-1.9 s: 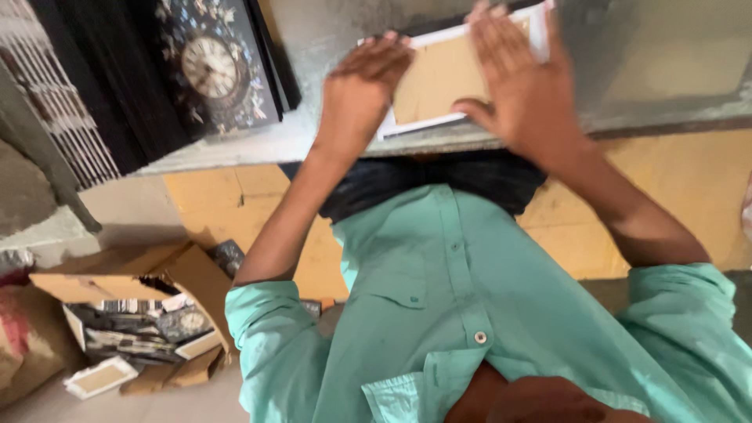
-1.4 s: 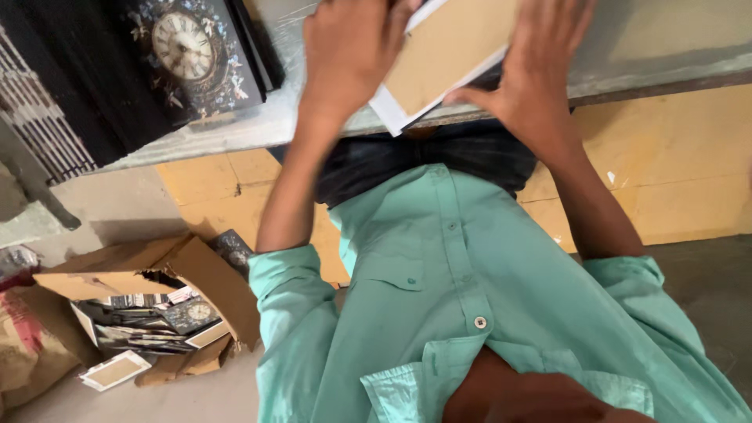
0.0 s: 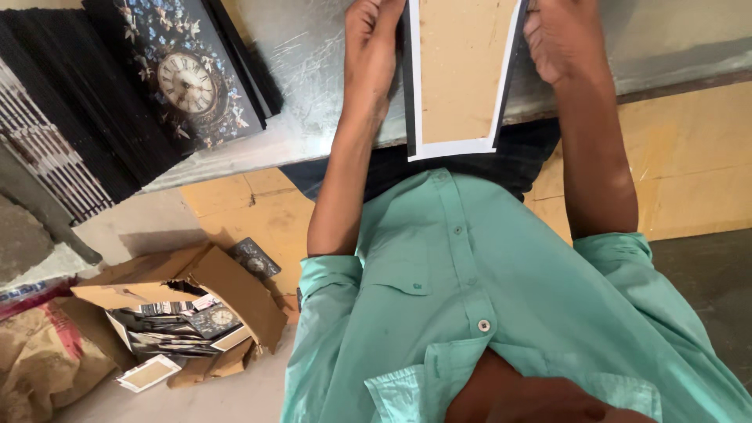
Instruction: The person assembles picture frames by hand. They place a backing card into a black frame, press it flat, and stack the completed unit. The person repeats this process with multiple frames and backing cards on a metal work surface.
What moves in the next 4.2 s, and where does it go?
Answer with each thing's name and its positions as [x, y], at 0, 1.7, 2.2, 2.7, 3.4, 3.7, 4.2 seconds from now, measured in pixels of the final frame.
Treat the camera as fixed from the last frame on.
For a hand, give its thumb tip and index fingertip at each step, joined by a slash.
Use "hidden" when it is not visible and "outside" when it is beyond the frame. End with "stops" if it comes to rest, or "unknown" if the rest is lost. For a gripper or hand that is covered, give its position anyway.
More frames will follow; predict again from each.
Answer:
black clock-print cover with brown cardboard backing: [461, 59] [432, 43] [401, 64] [405, 70] [445, 97] [456, 90] [530, 26]
left hand: outside/[412, 24] outside unknown
right hand: outside [440, 33]/outside [426, 45]/outside [426, 53]/outside [436, 58]/outside [467, 58]/outside [568, 0]/outside

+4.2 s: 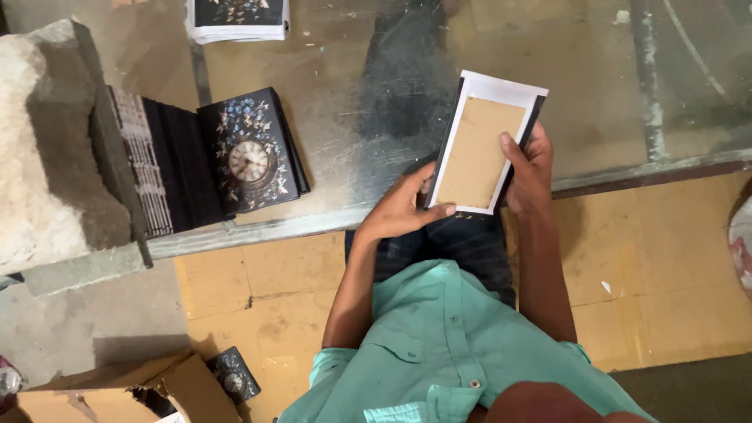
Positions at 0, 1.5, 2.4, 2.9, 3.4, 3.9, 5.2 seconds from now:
black clock-print cover with brown cardboard backing: [484, 147] [476, 157] [472, 151] [466, 156] [459, 161] [453, 160] [444, 156]
left hand: [454, 207]/[455, 161] [446, 174]/[447, 169] [441, 170]/[444, 165] [439, 171]/[438, 153] [424, 167]/[429, 155] [411, 123]/[424, 126] [420, 106]/[431, 102]
right hand: [503, 135]/[506, 112] [503, 131]/[496, 113] [502, 128]/[495, 112] [494, 134]/[488, 122] [510, 121]/[499, 131] [493, 118]/[488, 133] [475, 119]/[477, 125]

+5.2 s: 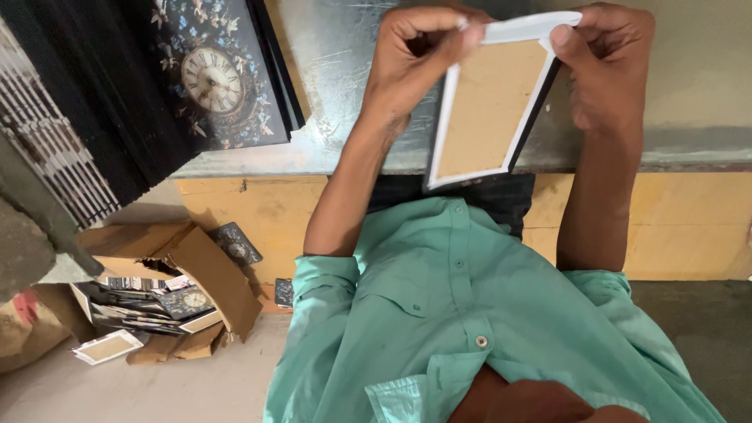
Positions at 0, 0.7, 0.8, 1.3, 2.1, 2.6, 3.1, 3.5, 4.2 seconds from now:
black clock-print cover with brown cardboard backing: [493, 100] [486, 90] [485, 90] [484, 90] [473, 118] [469, 119] [462, 123] [453, 114] [416, 119]
left hand: [481, 33]/[500, 14] [439, 11]/[446, 18] [443, 14]/[448, 22] [447, 22]/[444, 33] [455, 89]/[466, 33] [457, 112]/[459, 67] [498, 95]/[497, 69] [521, 85]/[510, 62] [445, 189]/[433, 108]
right hand: [559, 31]/[558, 40] [564, 31]/[565, 30] [564, 32]/[568, 27] [563, 25]/[563, 32] [524, 80]/[528, 67] [481, 131]/[496, 70] [478, 133]/[541, 83] [466, 147]/[576, 78] [471, 129]/[503, 79]

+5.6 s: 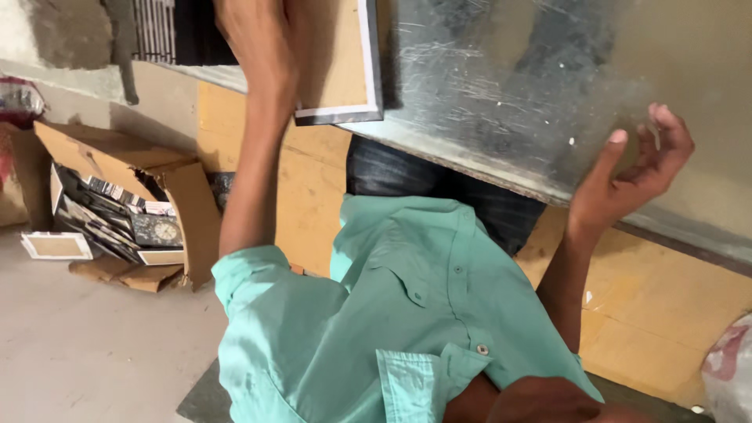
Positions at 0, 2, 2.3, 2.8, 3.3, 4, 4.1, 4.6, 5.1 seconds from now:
black clock-print cover with brown cardboard backing: hidden hidden [739, 102] [533, 149] [576, 104] [557, 104] [574, 88] [557, 145] [572, 117]
right hand: [622, 131]/[656, 120] [628, 136]/[646, 125] [649, 157]/[746, 140] [582, 175]/[601, 152] [625, 106]/[628, 97] [518, 141]/[639, 82] [553, 137]/[689, 95] [578, 158]/[596, 127] [582, 122]/[598, 98]

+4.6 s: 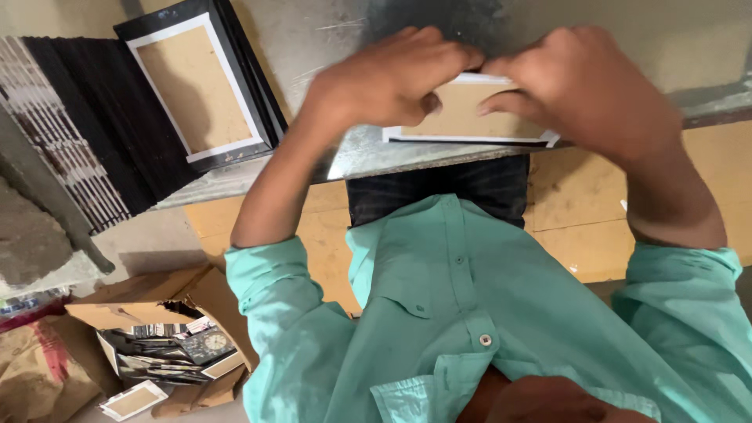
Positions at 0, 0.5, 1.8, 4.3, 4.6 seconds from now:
black clock-print cover with brown cardboard backing: [470, 110] [477, 73] [495, 85] [462, 115] [469, 108]
left hand: [432, 101]/[478, 45] [432, 72]/[458, 31] [458, 14]/[478, 22] unknown
right hand: [494, 113]/[495, 77] [489, 72]/[490, 45] [585, 7]/[573, 10] [482, 108]/[576, 38] [456, 150]/[555, 44]

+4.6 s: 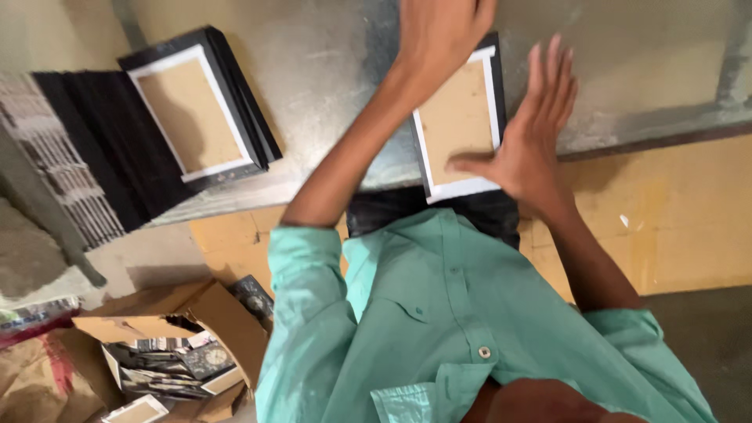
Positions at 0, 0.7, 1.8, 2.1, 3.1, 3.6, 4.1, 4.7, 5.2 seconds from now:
black clock-print cover with brown cardboard backing: [458, 120] [477, 113] [466, 122] [464, 122] [452, 143] [445, 135] [426, 150] [274, 101] [196, 111]
right hand: [447, 161]/[541, 56] [469, 151]/[585, 43] [527, 45]/[507, 70] [510, 63]/[501, 65] [461, 144]/[453, 83] [449, 133]/[463, 94] [440, 152]/[520, 71] [486, 118]/[569, 55] [487, 100]/[530, 47]

